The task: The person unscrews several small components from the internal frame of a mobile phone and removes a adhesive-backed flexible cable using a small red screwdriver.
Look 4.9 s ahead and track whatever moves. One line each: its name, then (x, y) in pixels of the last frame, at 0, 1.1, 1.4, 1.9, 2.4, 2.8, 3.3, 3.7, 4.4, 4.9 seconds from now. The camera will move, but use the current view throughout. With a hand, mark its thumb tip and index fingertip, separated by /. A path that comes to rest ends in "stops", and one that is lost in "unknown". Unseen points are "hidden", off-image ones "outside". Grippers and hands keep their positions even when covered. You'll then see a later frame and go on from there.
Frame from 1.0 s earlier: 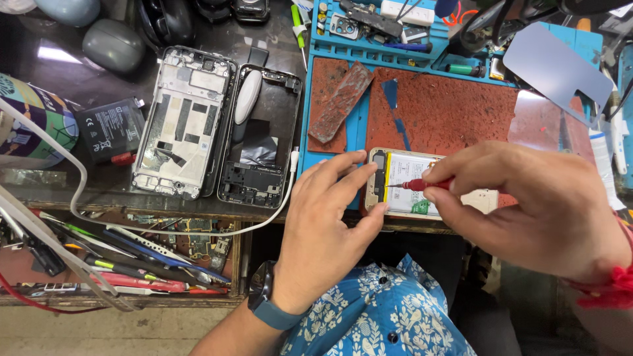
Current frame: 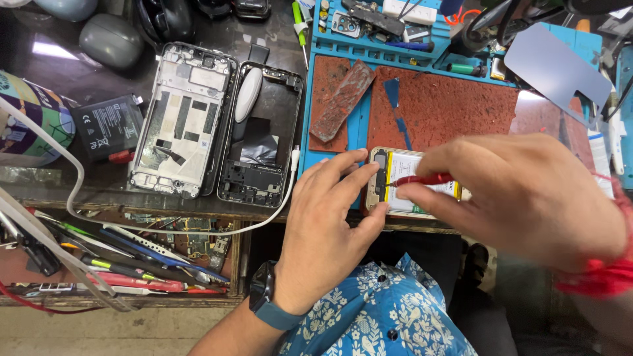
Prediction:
small red screwdriver: (433, 179) (433, 182) (589, 158) (576, 136) (544, 112) (516, 82) (530, 151) (471, 185) (468, 190) (450, 176)
left hand: (384, 208)/(374, 164) (383, 209)/(379, 178) (375, 212)/(376, 182) (367, 219)/(367, 189) (385, 214)/(371, 162) (386, 210)/(374, 155) (382, 198)/(377, 171) (390, 211)/(389, 191) (388, 209)/(383, 176) (389, 214)/(355, 134)
right hand: (420, 204)/(424, 171) (423, 200)/(418, 174) (567, 159)/(619, 127) (566, 138)/(619, 119) (530, 116)/(577, 93) (504, 89)/(546, 67) (520, 156)/(564, 126) (469, 197)/(500, 162) (464, 200)/(497, 171) (434, 183)/(460, 157)

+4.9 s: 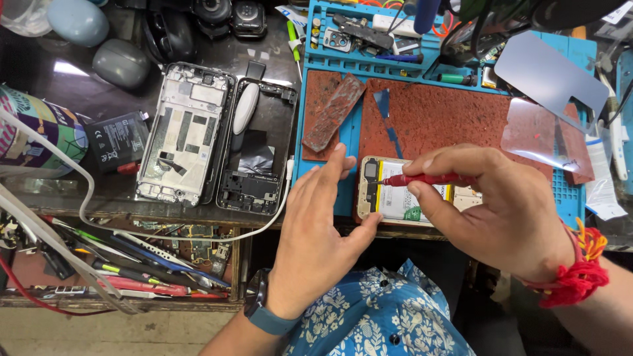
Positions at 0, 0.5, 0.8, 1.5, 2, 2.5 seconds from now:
small red screwdriver: (427, 180) (422, 201) (426, 198) (411, 195) (389, 201) (393, 193)
right hand: (414, 188)/(436, 162) (419, 211)/(442, 185) (425, 208)/(447, 182) (406, 206)/(425, 184) (403, 227)/(399, 200) (393, 225)/(386, 189)

